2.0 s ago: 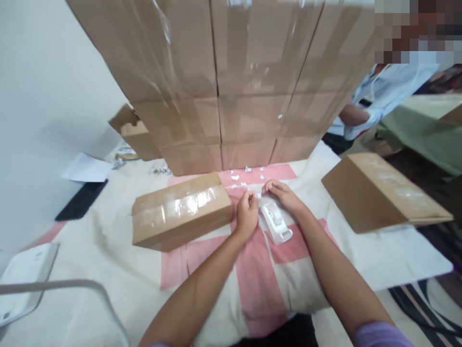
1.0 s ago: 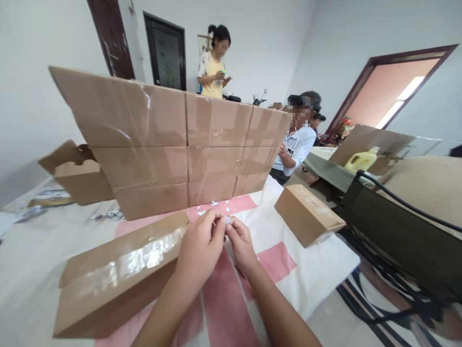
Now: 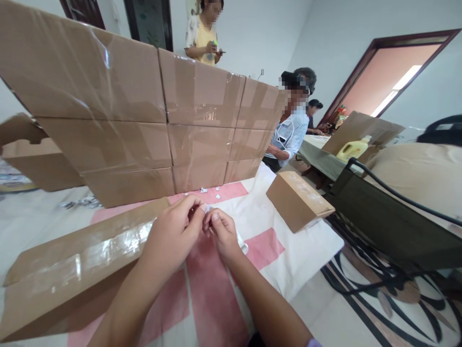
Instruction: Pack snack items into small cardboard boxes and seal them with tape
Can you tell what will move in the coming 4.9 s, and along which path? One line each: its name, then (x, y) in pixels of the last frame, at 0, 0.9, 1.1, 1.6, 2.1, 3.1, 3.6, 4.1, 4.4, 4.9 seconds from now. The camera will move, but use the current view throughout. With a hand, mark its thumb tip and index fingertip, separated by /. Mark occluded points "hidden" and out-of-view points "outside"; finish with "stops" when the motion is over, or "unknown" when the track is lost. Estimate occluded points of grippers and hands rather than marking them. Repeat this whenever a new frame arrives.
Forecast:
taped cardboard box: (79, 270) (79, 270) (79, 270) (79, 270) (79, 270) (79, 270) (139, 247) (137, 254) stops
small white label: (206, 208) (206, 210) (198, 208) (206, 214) (200, 215) (204, 223) (196, 220) hidden hidden hidden
left hand: (206, 206)/(204, 215) (202, 209)/(201, 218) (195, 205)/(192, 215) (204, 213)/(201, 225) (197, 213)/(191, 227) (197, 219)/(196, 220) (160, 206)/(151, 209) (162, 215)/(150, 226) (162, 214)/(155, 224) (164, 213)/(156, 224)
right hand: (212, 214)/(208, 227) (214, 214)/(213, 215) (218, 224)/(214, 235) (217, 239)/(213, 254) (209, 223)/(206, 237) (197, 227)/(203, 239) (193, 222)/(198, 233) (190, 245)/(187, 253) (193, 249)/(187, 245) (194, 249)/(183, 254)

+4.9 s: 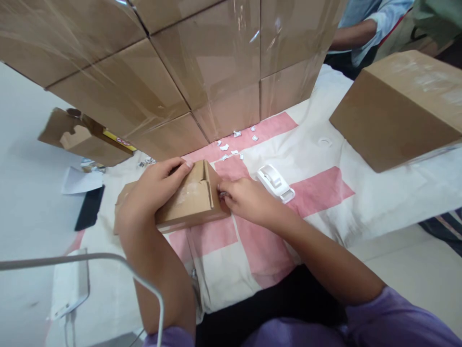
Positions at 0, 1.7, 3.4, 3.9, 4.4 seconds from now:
taped cardboard box: (182, 199) (170, 203) outside outside (374, 97)
taped cardboard box: (398, 110) (398, 110) (398, 110) (373, 88) (341, 55)
left hand: (191, 164)/(191, 174) (193, 164)/(199, 166) (179, 160)/(186, 164) (192, 166)/(194, 172) (187, 165)/(193, 166)
right hand: (231, 195)/(223, 198) (224, 233)/(219, 204) unknown

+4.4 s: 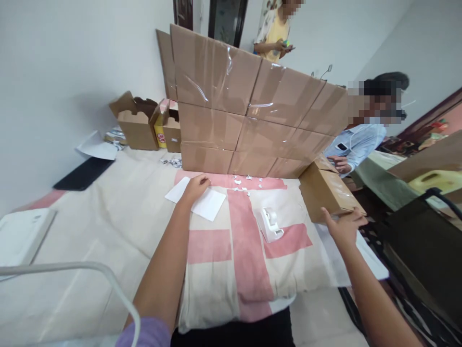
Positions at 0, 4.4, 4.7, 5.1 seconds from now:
cardboard box with loose flaps: (137, 125) (195, 186) (212, 211) (218, 202)
taped cardboard box: (318, 169) hidden (329, 155) (329, 155)
blue snack bag: hidden (202, 243) (229, 264) (234, 260)
right hand: (319, 210)/(353, 206) (227, 221)/(228, 228) (259, 240)/(253, 245) (265, 255)/(257, 240)

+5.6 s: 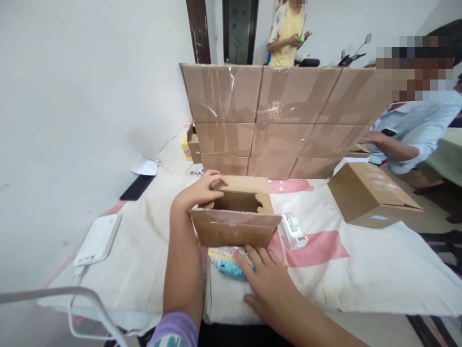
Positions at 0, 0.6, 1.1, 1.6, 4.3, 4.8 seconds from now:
cardboard box with loose flaps: (237, 214) (245, 222) (247, 228) (249, 222) (247, 208) (246, 205)
blue snack bag: (232, 263) (363, 158) (246, 198) (235, 233) (243, 219) (243, 219)
left hand: (223, 195)/(227, 188) (226, 196)/(232, 188) (224, 195)/(230, 186) (218, 190)/(224, 186) (224, 180)/(228, 175) (224, 181)/(228, 177)
right hand: (249, 292)/(237, 254) (346, 178)/(348, 173) (252, 208)/(240, 192) (241, 235)/(235, 228) (204, 283)/(202, 288) unknown

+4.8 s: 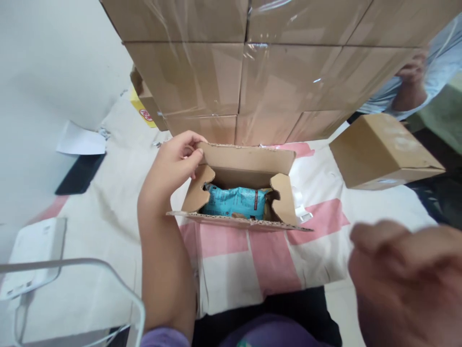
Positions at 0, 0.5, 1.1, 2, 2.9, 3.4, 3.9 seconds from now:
cardboard box with loose flaps: (240, 191) (244, 176) (254, 177) (258, 178) (250, 181) stops
white tape dispenser: (301, 207) (301, 207) (301, 207) (301, 207) (303, 209) (298, 203) (293, 197)
left hand: (201, 156)/(207, 149) (203, 156)/(202, 154) (220, 174)/(209, 177) (246, 168)/(255, 158) (312, 226)/(315, 189) (308, 214)/(304, 184) (309, 208)/(296, 177)

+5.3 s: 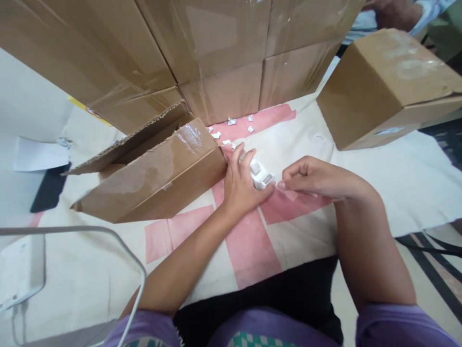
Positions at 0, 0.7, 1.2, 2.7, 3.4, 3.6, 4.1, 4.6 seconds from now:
strip of clear tape: (279, 184) (283, 192) (284, 193) (279, 192) (282, 197) stops
left hand: (280, 182)/(256, 150) (279, 181)/(255, 150) (277, 181)/(255, 150) (273, 179)/(262, 151) stops
right hand: (278, 190)/(298, 195) (279, 197)/(300, 201) (278, 196)/(301, 201) (276, 195)/(289, 199) (276, 194)/(292, 200) (275, 195)/(291, 200) (271, 197)/(292, 198) (271, 196)/(292, 198)

